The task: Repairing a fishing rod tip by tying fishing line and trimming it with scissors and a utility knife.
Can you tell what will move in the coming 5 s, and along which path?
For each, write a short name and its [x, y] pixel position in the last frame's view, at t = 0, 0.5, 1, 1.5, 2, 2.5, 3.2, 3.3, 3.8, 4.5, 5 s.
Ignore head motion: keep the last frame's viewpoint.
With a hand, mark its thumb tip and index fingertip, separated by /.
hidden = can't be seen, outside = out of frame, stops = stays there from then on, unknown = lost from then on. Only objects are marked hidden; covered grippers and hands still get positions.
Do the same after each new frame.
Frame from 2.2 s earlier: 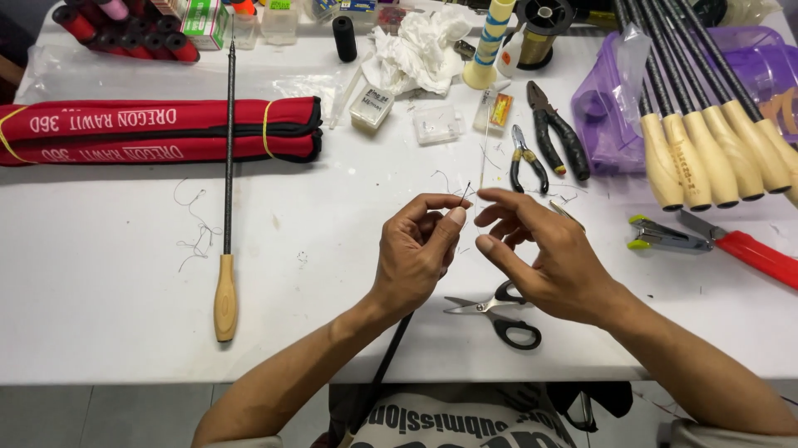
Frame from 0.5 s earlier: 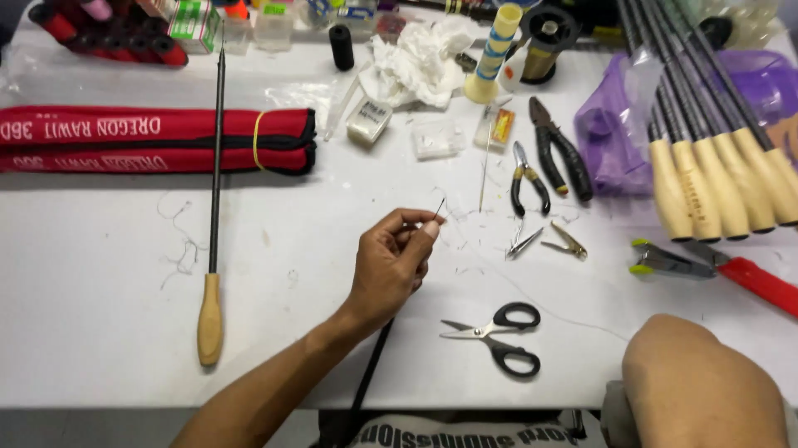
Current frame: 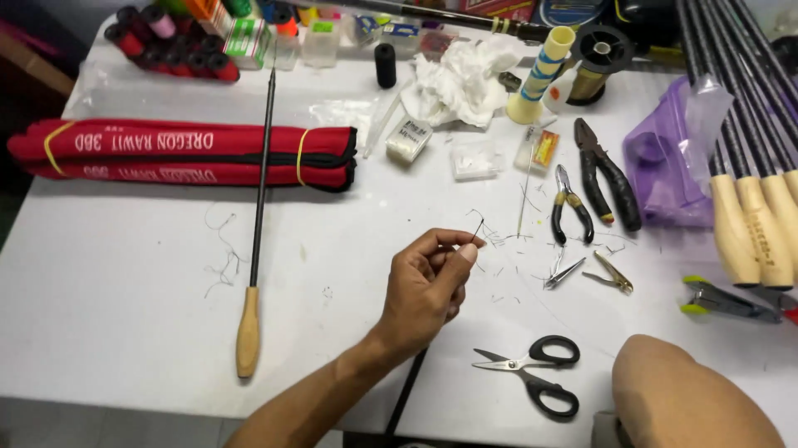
black fishing rod with wooden handle: [418, 361] [409, 364] [410, 385] [413, 387] [421, 394] [422, 399] [410, 386] [411, 386] [375, 345] [309, 225] [288, 220]
black-handled scissors: [530, 371] [530, 371] [530, 371] [531, 378] [573, 365] [539, 341] [547, 355] [544, 371] stops
thin fishing line: [549, 249] [563, 253] [564, 265] [565, 275] [540, 279] [517, 269] [520, 287] stops
left hand: [470, 251]/[481, 245] [461, 250]/[472, 246] [463, 266]/[475, 261] [472, 269]/[479, 266] [489, 288]/[496, 286] [493, 291]/[499, 289] [466, 267]/[475, 265] [468, 260]/[477, 259] [432, 173]/[436, 176] [325, 47]/[327, 72] [229, 86]/[230, 87]
right hand: [644, 401]/[524, 341] outside [567, 410]/[556, 380] [572, 404]/[540, 363] [587, 396]/[544, 343] [556, 355]/[508, 328] [531, 382]/[542, 333] [472, 414]/[464, 359] [368, 330]/[364, 365] [297, 177]/[308, 215] [273, 176]/[298, 210]

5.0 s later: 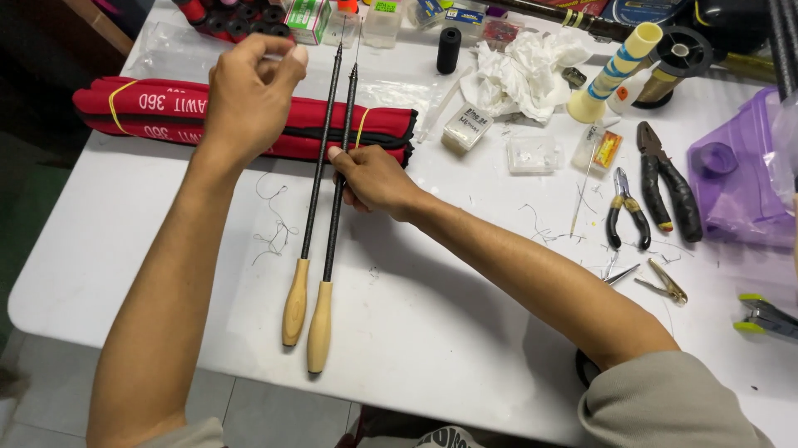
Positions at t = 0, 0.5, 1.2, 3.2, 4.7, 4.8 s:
black fishing rod with wooden handle: hidden hidden hidden outside [476, 345] [477, 348]
left hand: [303, 49]/[297, 51] [288, 154]/[290, 151] [294, 159]/[296, 153] [606, 204]/[595, 208] [539, 225]/[554, 233] [539, 232]/[554, 240]
right hand: [329, 147]/[352, 183] [328, 145]/[330, 179] [335, 170]/[348, 198] outside [611, 275]/[609, 262] [600, 275]/[610, 273]

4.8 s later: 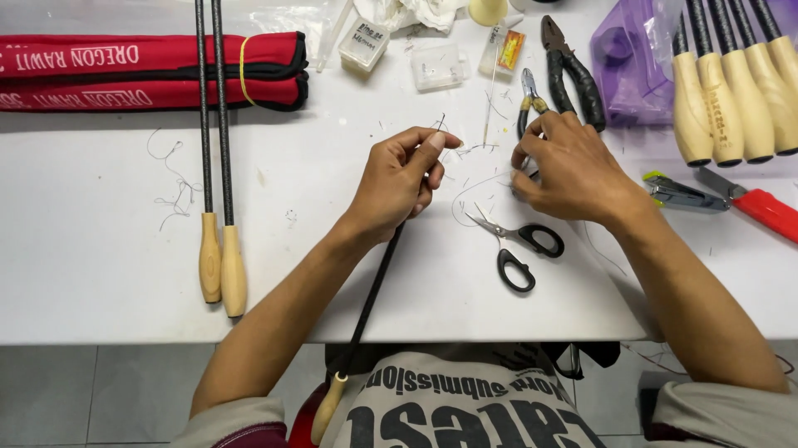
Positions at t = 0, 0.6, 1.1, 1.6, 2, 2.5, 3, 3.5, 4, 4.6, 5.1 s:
black fishing rod with wooden handle: [385, 259] [407, 264] [385, 263] [382, 260] [377, 256] [395, 272] [397, 278] [400, 287] [402, 291] stops
thin fishing line: [484, 180] [492, 164] [491, 167] [501, 173] [495, 166] [474, 146] [502, 179] [498, 171] [489, 176] stops
left hand: [436, 135]/[456, 144] [466, 168]/[488, 186] [435, 158]/[457, 176] [429, 153]/[451, 171] [416, 147]/[441, 163] [453, 171]/[477, 190] [459, 178]/[482, 192] [468, 185]/[475, 180] [475, 196]/[483, 185] [477, 201]/[480, 169] [477, 198]/[484, 170]
right hand: [512, 176]/[523, 173] [510, 164]/[506, 174] [529, 170]/[528, 178] [572, 194]/[566, 207] [564, 184]/[570, 196] [518, 179]/[493, 132] [522, 177]/[523, 186] [511, 178]/[514, 174] [501, 183]/[503, 181] stops

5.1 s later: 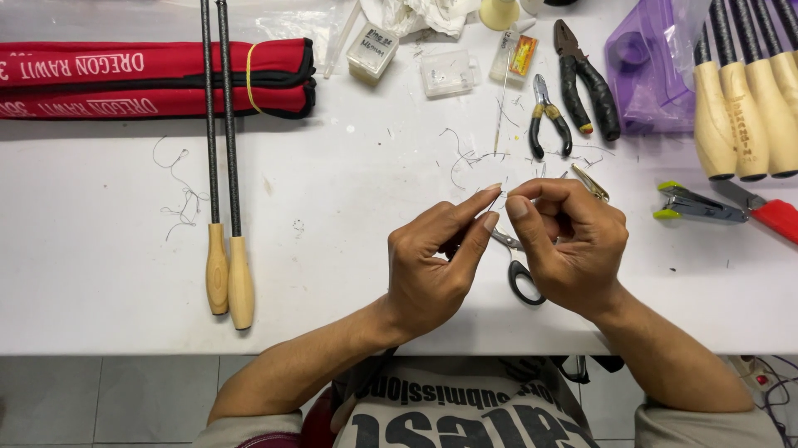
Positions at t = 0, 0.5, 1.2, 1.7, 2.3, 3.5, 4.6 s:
thin fishing line: [505, 192] [511, 193] [514, 194] [508, 203] [513, 200] [512, 196] [509, 213]
left hand: [490, 216]/[498, 188] [484, 218]/[497, 193] [484, 213]/[498, 191] [489, 214]/[492, 188] [497, 223]/[497, 186] [492, 221]/[501, 195] [498, 227]/[512, 203]
right hand: [517, 197]/[516, 194] [525, 204]/[514, 181] [522, 218]/[515, 167] [524, 213]/[517, 213] [522, 203]/[515, 216] [526, 205]/[523, 195] [519, 209]/[521, 194]

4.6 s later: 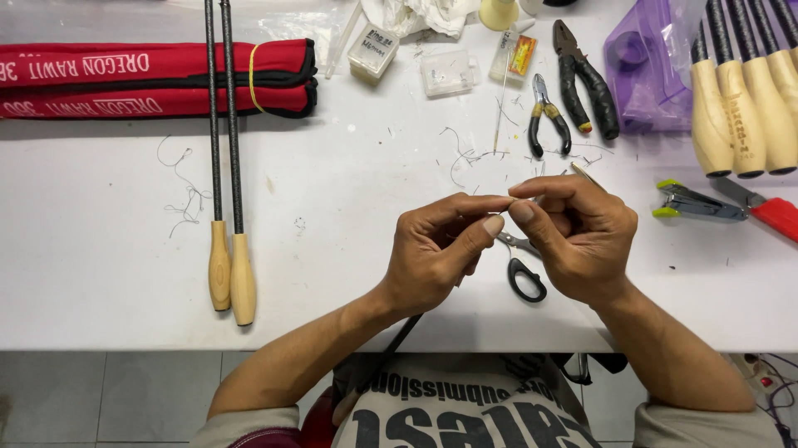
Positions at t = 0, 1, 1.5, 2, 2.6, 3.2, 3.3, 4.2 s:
thin fishing line: [506, 209] [511, 202] [503, 209] [504, 206] [503, 199] [506, 200] [506, 200] [507, 191]
left hand: [495, 223]/[508, 199] [492, 198]/[506, 204] [485, 196]/[500, 203] [483, 193]/[498, 199] [483, 190]/[498, 189] [488, 214]/[496, 207] [488, 212]/[497, 206] [473, 204]/[489, 197]
right hand: [516, 205]/[518, 191] [522, 212]/[517, 209] [515, 217]/[507, 218] [517, 215]/[509, 217] [517, 206]/[512, 208] [522, 202]/[517, 204] [520, 202]/[516, 202] [530, 196]/[529, 198]

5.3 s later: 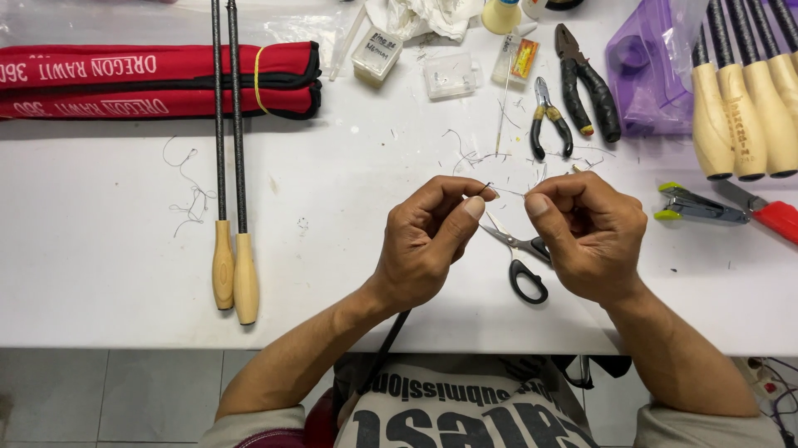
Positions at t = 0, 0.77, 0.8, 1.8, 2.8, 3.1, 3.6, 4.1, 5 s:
gold nail clipper: hidden hidden hidden [573, 183] [503, 205] [503, 204] [498, 207] [498, 205] [571, 160]
thin fishing line: [509, 192] [502, 195] [502, 196] [510, 217] [484, 223] [484, 222] [484, 223] [485, 224] [510, 222]
left hand: [476, 202]/[492, 193] [482, 204]/[488, 193] [484, 204]/[486, 192] [472, 193]/[471, 198] [481, 197]/[480, 204] stops
right hand: [533, 196]/[532, 198] [520, 200]/[519, 202] [519, 200]/[519, 202] [581, 189]/[592, 191] [504, 230]/[549, 194] [501, 229]/[547, 192] [499, 235]/[540, 206] [501, 231]/[540, 205] [558, 179]/[567, 136]

